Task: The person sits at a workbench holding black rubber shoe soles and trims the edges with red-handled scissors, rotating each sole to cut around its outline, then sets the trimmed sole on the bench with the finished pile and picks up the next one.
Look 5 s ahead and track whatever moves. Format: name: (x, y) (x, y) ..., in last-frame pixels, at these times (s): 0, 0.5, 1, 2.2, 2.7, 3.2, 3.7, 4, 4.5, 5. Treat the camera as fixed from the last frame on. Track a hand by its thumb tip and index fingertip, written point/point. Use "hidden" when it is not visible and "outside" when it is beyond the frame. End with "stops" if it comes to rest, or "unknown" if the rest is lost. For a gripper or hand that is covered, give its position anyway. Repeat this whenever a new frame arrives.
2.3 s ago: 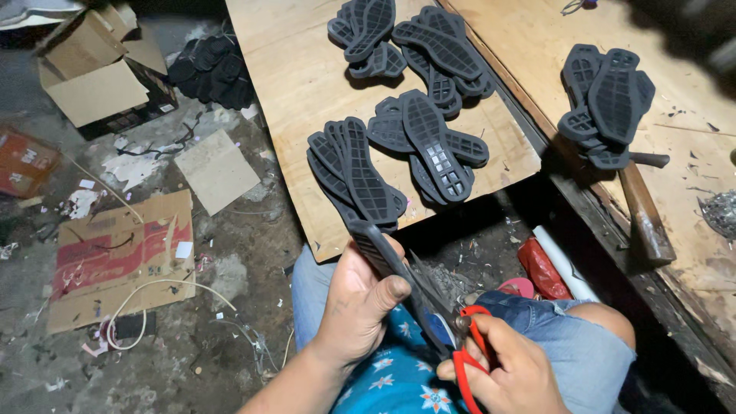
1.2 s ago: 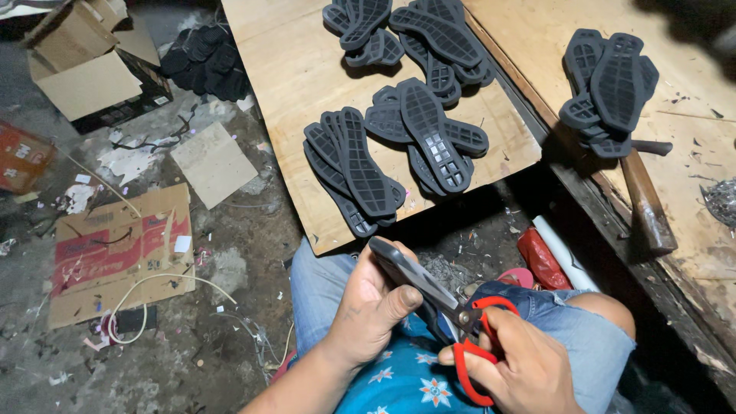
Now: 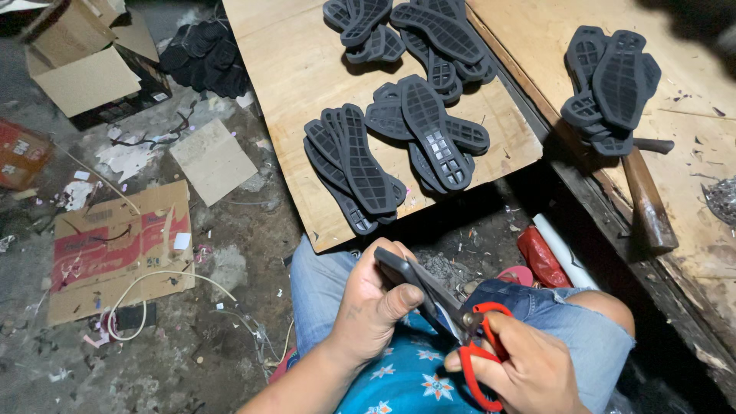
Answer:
black rubber shoe sole: (412, 287) (398, 282) (393, 286) (423, 285) (424, 304) (409, 287) (311, 134) (367, 255) (348, 264) (341, 261)
red-handled scissors: (470, 323) (495, 326) (504, 340) (492, 321) (478, 329) (489, 325) (502, 328) (479, 325) (476, 335) (476, 342)
left hand: (416, 292)/(404, 277) (421, 309)/(373, 270) (420, 319)/(368, 274) (387, 274)/(389, 249) (392, 288)/(392, 263) (400, 288)/(396, 269) (334, 250)/(346, 218) (371, 275)/(380, 235) (381, 296)/(377, 268) (381, 299)/(380, 272)
right hand: (453, 362)/(477, 323) (492, 378)/(510, 332) (508, 384)/(531, 339) (477, 376)/(495, 319) (464, 379)/(491, 334) (472, 367)/(495, 327) (487, 362)/(491, 328) (462, 374)/(479, 320) (454, 378)/(481, 337) (461, 388)/(480, 337)

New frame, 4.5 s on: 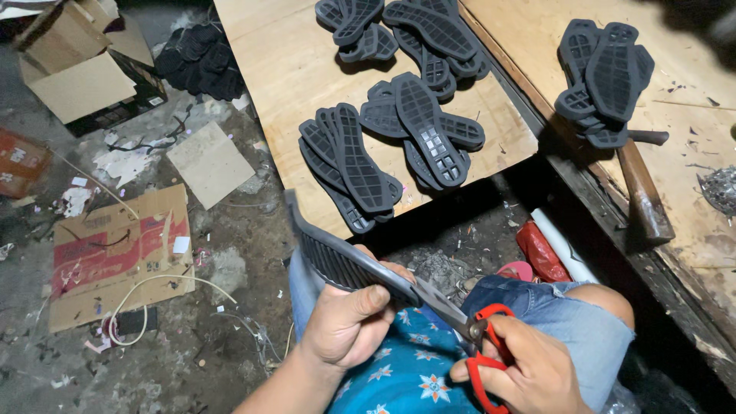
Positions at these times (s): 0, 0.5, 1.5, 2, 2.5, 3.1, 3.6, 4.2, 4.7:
black rubber shoe sole: (345, 262) (338, 260) (346, 258) (357, 263) (403, 285) (349, 242) (345, 242) (321, 244) (417, 291)
red-handled scissors: (475, 331) (476, 338) (485, 337) (482, 337) (495, 325) (470, 323) (465, 324) (473, 317) (476, 287)
left hand: (379, 294)/(374, 266) (378, 296)/(377, 270) (389, 300)/(398, 278) (398, 311)/(396, 284) (444, 348)/(457, 312) (351, 253)/(353, 234) (346, 250)/(346, 229) (355, 264)/(341, 245) (426, 286)/(405, 253)
right hand: (455, 374)/(480, 333) (461, 384)/(480, 333) (478, 377)/(496, 335) (478, 385)/(496, 337) (464, 366)/(478, 312) (455, 371)/(479, 318) (460, 359)/(481, 323) (464, 360)/(475, 320) (441, 348)/(438, 291)

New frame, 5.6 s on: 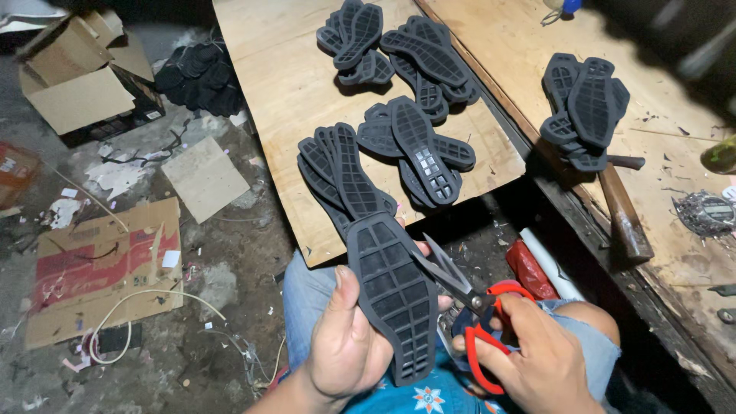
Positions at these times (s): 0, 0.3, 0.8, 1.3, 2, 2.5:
black rubber shoe sole: (397, 293) (396, 292) (402, 298) (406, 296) (412, 298) (395, 296)
red-handled scissors: (476, 302) (470, 303) (470, 304) (474, 293) (483, 287) (504, 292)
left hand: (336, 267)/(398, 230) (344, 274)/(401, 245) (350, 274)/(408, 241) (355, 274)/(424, 270) (367, 270)/(432, 271) (401, 286)/(405, 253)
right hand: (463, 346)/(492, 308) (460, 346)/(490, 308) (467, 345)/(493, 311) (467, 331)/(495, 299) (477, 330)/(505, 298) (501, 337)/(530, 292)

